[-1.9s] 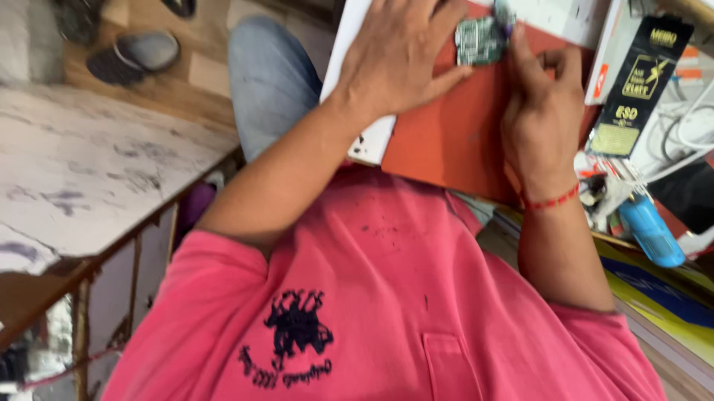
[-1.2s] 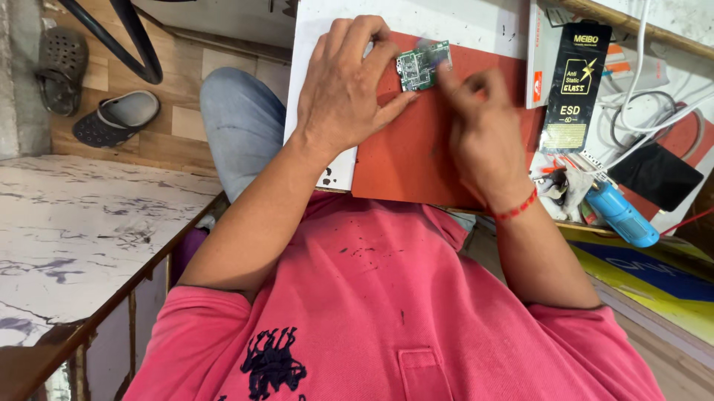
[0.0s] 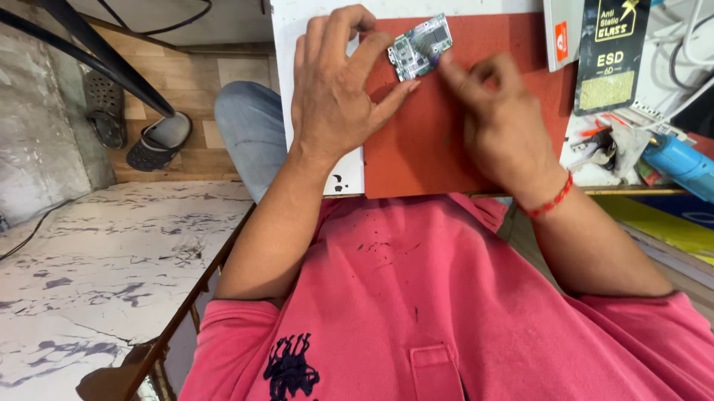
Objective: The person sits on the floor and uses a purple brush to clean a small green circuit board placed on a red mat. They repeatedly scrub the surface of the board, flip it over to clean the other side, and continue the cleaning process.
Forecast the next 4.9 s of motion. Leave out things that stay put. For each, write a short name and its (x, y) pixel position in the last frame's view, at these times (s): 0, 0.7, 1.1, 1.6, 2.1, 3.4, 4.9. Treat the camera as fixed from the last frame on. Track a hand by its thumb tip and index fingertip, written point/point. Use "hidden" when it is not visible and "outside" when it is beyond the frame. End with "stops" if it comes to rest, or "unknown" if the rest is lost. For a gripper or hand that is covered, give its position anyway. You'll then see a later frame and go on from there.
small green circuit board: (419, 48) (417, 54) (425, 56) (419, 56) (417, 65) (428, 64) (422, 71)
purple toothbrush: (436, 60) (444, 49) (436, 45) (461, 44) (432, 77) (435, 86) (431, 80)
left hand: (406, 83)/(385, 41) (409, 82)/(388, 34) (410, 88)/(402, 30) (405, 91)/(395, 35) (402, 95)/(395, 41) (417, 96)/(389, 63) (409, 103)/(384, 63)
right hand: (478, 94)/(444, 54) (471, 81)/(443, 39) (474, 100)/(449, 57) (487, 102)/(454, 67) (490, 99)/(452, 66) (481, 119)/(455, 75) (471, 114)/(443, 74)

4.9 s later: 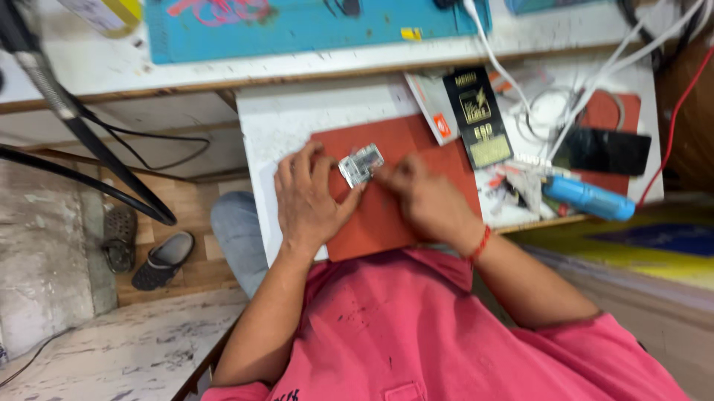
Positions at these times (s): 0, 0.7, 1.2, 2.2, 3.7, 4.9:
purple toothbrush: (369, 169) (374, 143) (375, 155) (374, 149) (376, 146) (371, 149)

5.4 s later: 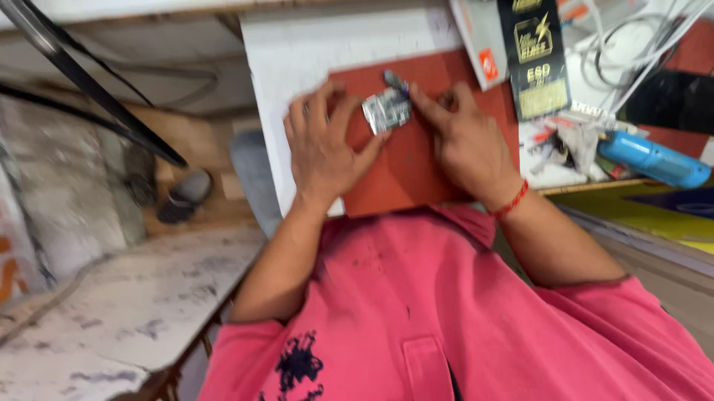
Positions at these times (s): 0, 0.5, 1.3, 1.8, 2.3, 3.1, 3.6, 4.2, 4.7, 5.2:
purple toothbrush: (405, 88) (404, 90) (409, 93) (397, 98) (385, 97) (364, 154) (401, 196) (364, 154) (376, 137) (376, 129)
left hand: (382, 141)/(359, 107) (385, 137)/(361, 105) (382, 132)/(355, 99) (382, 139)/(358, 109) (385, 131)/(353, 96) (377, 170)/(378, 152) (392, 210)/(402, 208) (353, 191)/(355, 159) (356, 167)/(366, 126) (357, 166)/(362, 129)
right hand: (429, 143)/(395, 114) (439, 141)/(409, 110) (435, 139)/(403, 112) (440, 130)/(405, 110) (422, 122)/(397, 95) (387, 183)/(379, 164) (421, 193)/(405, 176) (410, 129)/(415, 85) (397, 130)/(408, 92) (402, 123)/(400, 97)

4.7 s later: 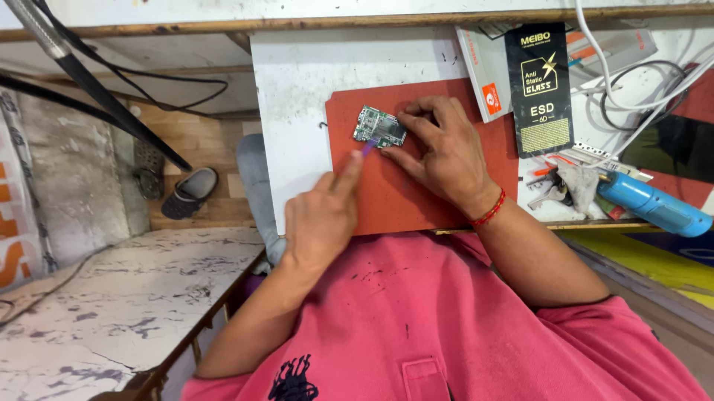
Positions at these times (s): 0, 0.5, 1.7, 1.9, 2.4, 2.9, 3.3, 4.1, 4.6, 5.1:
small green circuit board: (380, 128) (370, 121) (371, 123) (368, 122) (370, 117) (373, 118) (372, 122) (375, 125) (368, 123) (368, 121)
purple toothbrush: (366, 150) (365, 142) (371, 157) (374, 148) (367, 136) (355, 127) (368, 145) (352, 131) (354, 130) (365, 141)
left hand: (344, 178)/(356, 139) (345, 178)/(352, 142) (356, 191)/(361, 154) (353, 194)/(356, 153) (351, 181)/(356, 141) (354, 179)/(358, 142) (351, 183)/(355, 148) (349, 183)/(352, 148) (345, 189)/(350, 146) (343, 190)/(348, 149)
right hand: (387, 145)/(398, 109) (391, 139)/(390, 113) (394, 138)/(393, 108) (392, 139)/(387, 110) (396, 133)/(396, 103) (399, 134)/(399, 106) (397, 135)/(396, 108) (399, 132)/(394, 107) stops

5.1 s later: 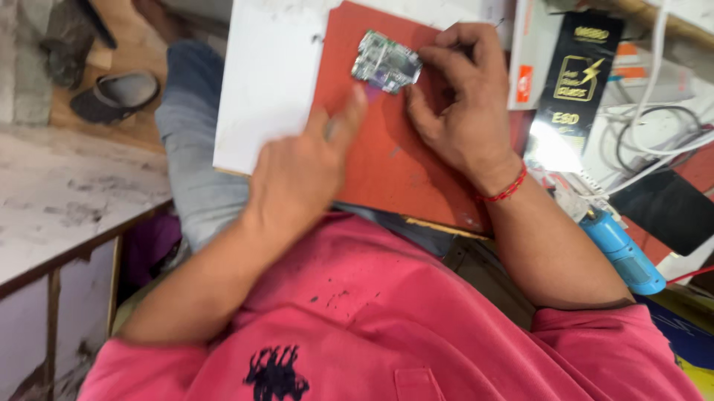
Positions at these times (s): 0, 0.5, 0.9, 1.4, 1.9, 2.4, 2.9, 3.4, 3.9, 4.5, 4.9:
small green circuit board: (386, 62) (383, 69) (382, 57) (384, 71) (384, 69) (378, 71) (378, 64) (371, 66) (384, 66) (368, 64) (379, 60)
purple toothbrush: (371, 89) (374, 102) (365, 69) (379, 103) (386, 105) (381, 105) (375, 103) (379, 93) (380, 110) (371, 104) (356, 84)
left hand: (322, 141)/(348, 91) (329, 132)/(361, 82) (314, 138)/(340, 89) (331, 140)/(357, 88) (335, 141)/(361, 92) (338, 130)/(369, 78) (326, 133)/(354, 85) (333, 149)/(357, 99) (334, 155)/(362, 100) (315, 147)/(342, 92) (316, 135)/(346, 86)

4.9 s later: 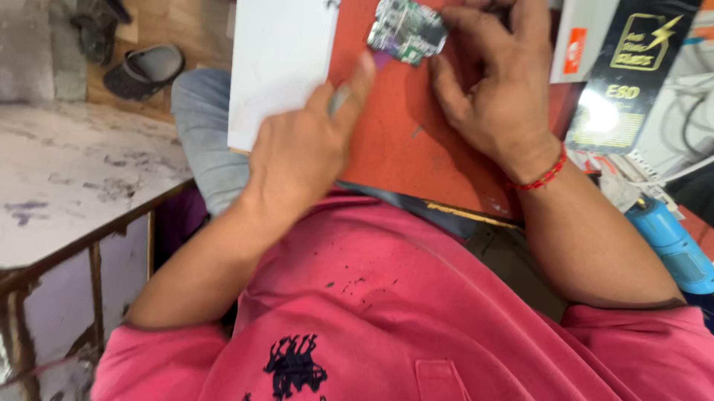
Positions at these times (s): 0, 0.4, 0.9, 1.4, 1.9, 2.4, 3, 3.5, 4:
small green circuit board: (407, 30) (414, 23) (409, 33) (413, 31) (410, 30) (414, 35) (414, 38) (424, 44) (418, 51)
purple toothbrush: (380, 59) (364, 32) (401, 77) (395, 74) (377, 31) (355, 25) (377, 26) (366, 61) (361, 50)
left hand: (337, 116)/(370, 61) (325, 118)/(356, 55) (335, 121)/(371, 66) (335, 121)/(370, 66) (331, 107)/(359, 44) (319, 108)/(341, 46) (338, 111)/(364, 48) (324, 138)/(353, 81) (328, 130)/(354, 67)

